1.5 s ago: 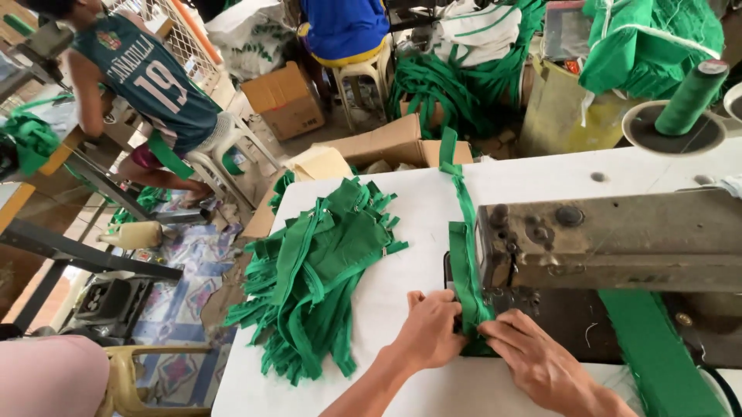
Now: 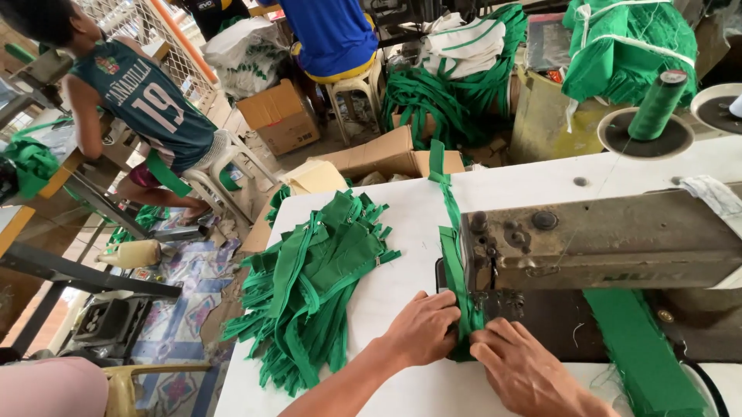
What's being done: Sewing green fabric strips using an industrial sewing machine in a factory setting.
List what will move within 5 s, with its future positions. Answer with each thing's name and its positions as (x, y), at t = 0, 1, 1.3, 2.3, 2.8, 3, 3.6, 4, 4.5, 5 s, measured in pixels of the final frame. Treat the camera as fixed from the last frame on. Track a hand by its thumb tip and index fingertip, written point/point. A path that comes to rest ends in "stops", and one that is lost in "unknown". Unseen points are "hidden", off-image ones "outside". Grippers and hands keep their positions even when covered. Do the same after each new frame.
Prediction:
left hand: (453, 329)/(443, 333) (449, 336)/(440, 337) (463, 333)/(449, 334) (468, 328)/(453, 339) (466, 345)/(456, 341) (452, 330)/(451, 322) (448, 320)/(454, 298) (476, 347)/(481, 325) (474, 348)/(486, 340) (475, 351)/(486, 342)
right hand: (481, 361)/(481, 360) (492, 369)/(497, 362) (480, 354)/(494, 333) (496, 335)/(484, 320) (492, 331)/(485, 340) (488, 333)/(483, 340) (484, 339)/(487, 346) (494, 336)/(490, 330) (499, 334)/(498, 323) (499, 326)/(503, 325)

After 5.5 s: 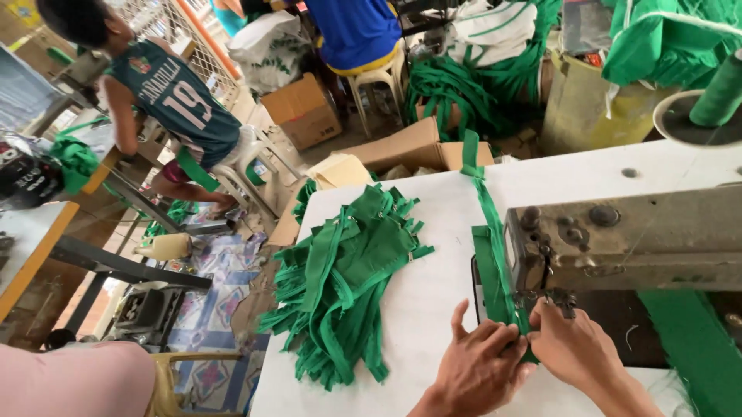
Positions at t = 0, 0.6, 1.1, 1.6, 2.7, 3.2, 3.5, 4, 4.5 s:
left hand: (532, 369)/(525, 340) (541, 374)/(517, 354) (528, 361)/(519, 355) (525, 343)/(532, 341) (519, 340)/(514, 343) (519, 336)/(513, 335) (524, 333)/(514, 334) stops
right hand: (536, 332)/(537, 332) (536, 322)/(555, 338) (530, 338)/(545, 341) (545, 326)/(556, 348) (541, 315)/(557, 347) (545, 318)/(561, 350) (540, 314)/(553, 339) (532, 334)/(555, 342) (539, 338)/(528, 332)

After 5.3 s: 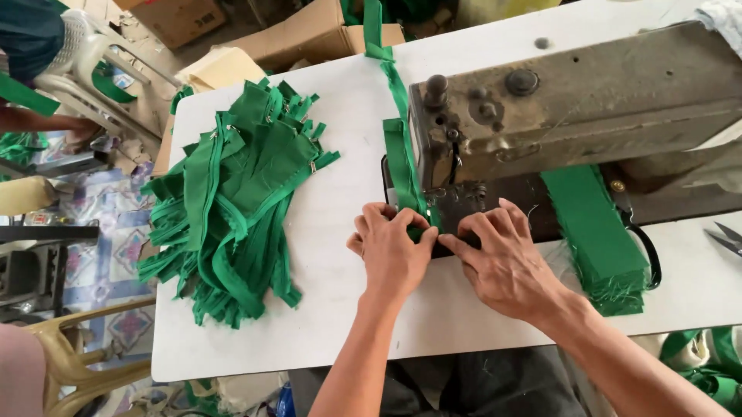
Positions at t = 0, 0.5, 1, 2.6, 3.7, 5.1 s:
green fabric strip with zipper: (405, 180) (404, 179) (402, 180) (411, 178) (401, 173) (398, 159)
left hand: (434, 233)/(422, 235) (432, 229)/(423, 235) (429, 230)/(422, 231) (438, 257)/(442, 239) (419, 265)/(431, 235) (417, 250)/(429, 211)

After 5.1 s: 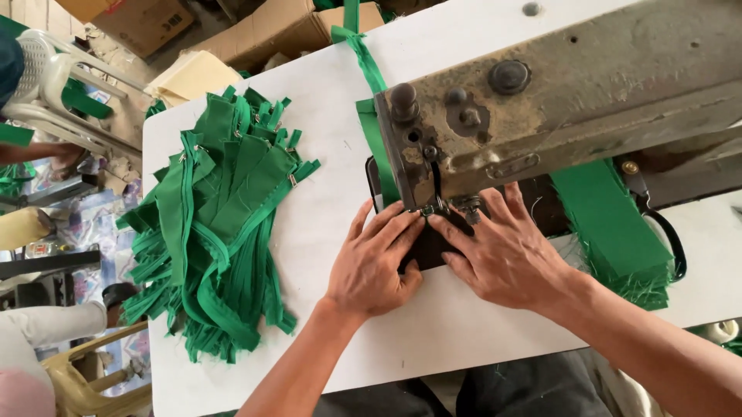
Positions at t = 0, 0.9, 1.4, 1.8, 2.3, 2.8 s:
right hand: (447, 256)/(433, 215) (458, 245)/(444, 211) stops

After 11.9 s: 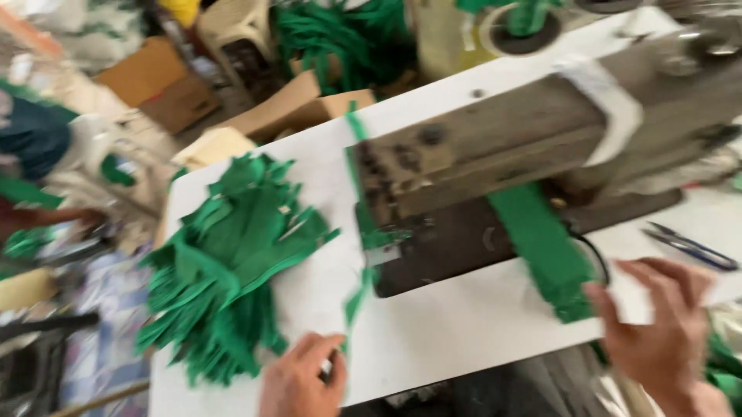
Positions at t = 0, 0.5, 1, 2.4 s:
green fabric strip with zipper: (354, 310) (410, 411) (386, 346) outside
plain green fabric strip: (543, 246) (543, 246) (540, 236) (442, 347)
left hand: (328, 353)/(336, 337) (400, 391)/(410, 385) (355, 290)/(356, 265) (388, 390)/(396, 378)
right hand: (597, 283)/(622, 263) (434, 399)/(433, 370) (560, 307)/(529, 285) (436, 336)/(443, 317)

